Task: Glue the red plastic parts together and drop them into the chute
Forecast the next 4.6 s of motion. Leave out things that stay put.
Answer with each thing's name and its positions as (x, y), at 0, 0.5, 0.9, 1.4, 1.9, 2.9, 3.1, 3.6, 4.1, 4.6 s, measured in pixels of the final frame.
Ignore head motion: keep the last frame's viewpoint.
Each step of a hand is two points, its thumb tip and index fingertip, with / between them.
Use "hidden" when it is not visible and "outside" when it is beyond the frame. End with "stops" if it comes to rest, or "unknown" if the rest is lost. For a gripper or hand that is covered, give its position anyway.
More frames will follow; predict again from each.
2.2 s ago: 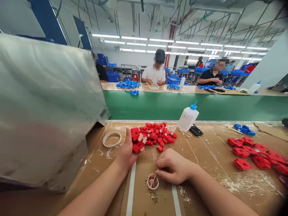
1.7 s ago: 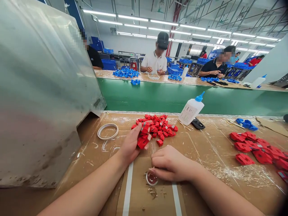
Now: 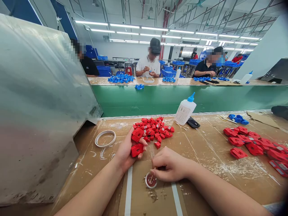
thin wooden glue stick: (153, 175) (153, 177) (153, 177) (152, 178) (153, 177) (153, 151) (152, 152) (153, 151) (153, 150) (152, 176)
red plastic housing: (137, 134) (142, 145) (130, 133) (140, 142) (146, 138) (147, 152) (147, 153) (147, 152) (147, 153) (135, 135)
red plastic housing: (137, 150) (147, 146) (155, 143) stops
left hand: (134, 128)/(145, 134) (150, 146)/(146, 143) (126, 130)/(128, 121) (141, 131)/(148, 134) (148, 140)/(150, 133) (154, 160)/(151, 151) (154, 160)/(151, 152) (156, 160)/(151, 152) (157, 162)/(152, 153) (144, 136)/(139, 133)
right hand: (152, 175)/(163, 171) (154, 178)/(164, 174) (154, 177)/(164, 174) (153, 178)/(164, 175) (153, 177)/(165, 174) (156, 145)/(166, 152) (155, 146)/(166, 154) (155, 145)/(166, 152) (156, 146)/(166, 153) (152, 171)/(164, 170)

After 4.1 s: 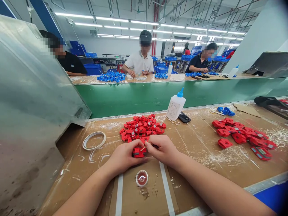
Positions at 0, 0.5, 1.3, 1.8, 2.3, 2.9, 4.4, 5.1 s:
thin wooden glue stick: (144, 148) (143, 174) stops
red plastic housing: (138, 152) (125, 135) (132, 142) (136, 145) (139, 146) (138, 148) (142, 139) (143, 144)
small red plastic insert: (156, 142) (156, 142) (155, 145) (147, 134) hidden hidden hidden hidden
left hand: (148, 159)/(143, 151) (134, 135)/(130, 132) (140, 143)/(134, 141) (144, 149)/(142, 143) (141, 152)/(146, 140) (140, 153)/(146, 144) (145, 146)/(141, 134) (145, 152)/(142, 139)
right hand: (146, 144)/(156, 150) (142, 170)/(154, 167) (157, 146)/(155, 145) (149, 138)/(145, 131) (141, 144)/(139, 142) (138, 148)/(138, 145) (144, 145)/(140, 129) (146, 154)/(137, 136)

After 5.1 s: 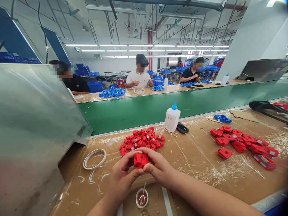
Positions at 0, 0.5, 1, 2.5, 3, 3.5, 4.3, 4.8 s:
thin wooden glue stick: (144, 191) (144, 191) (144, 191) hidden hidden (143, 190) (146, 181) (144, 155)
red plastic housing: (141, 160) (139, 156) (122, 147) hidden hidden hidden hidden hidden
red plastic housing: hidden hidden hidden hidden outside outside (135, 161) (136, 162)
left hand: (143, 168)/(140, 155) (139, 158)/(142, 149) (122, 144)/(127, 140) outside outside unknown
right hand: (143, 170)/(135, 152) (145, 162)/(137, 145) (142, 167)/(139, 155) unknown

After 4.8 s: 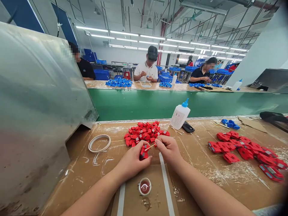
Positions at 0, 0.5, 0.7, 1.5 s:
thin wooden glue stick: (150, 147) (150, 148) (149, 149) (147, 181)
right hand: (156, 140)/(164, 149) (155, 143)/(162, 151) (155, 144)/(162, 152) (150, 178)/(159, 177)

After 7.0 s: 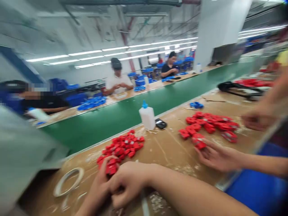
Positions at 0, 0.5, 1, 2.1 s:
thin wooden glue stick: hidden (115, 201) (112, 193) (114, 164)
left hand: (128, 161)/(123, 155) (120, 171)/(115, 161) (120, 170)/(115, 162) (121, 170)/(116, 163)
right hand: (141, 181)/(149, 176) (117, 194)/(126, 188) (114, 180)/(126, 177) (118, 155)/(127, 161)

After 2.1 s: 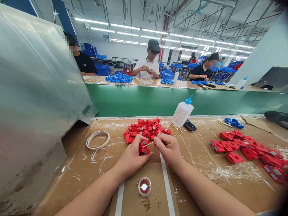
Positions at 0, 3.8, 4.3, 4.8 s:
red plastic housing: (144, 148) hidden hidden (142, 139)

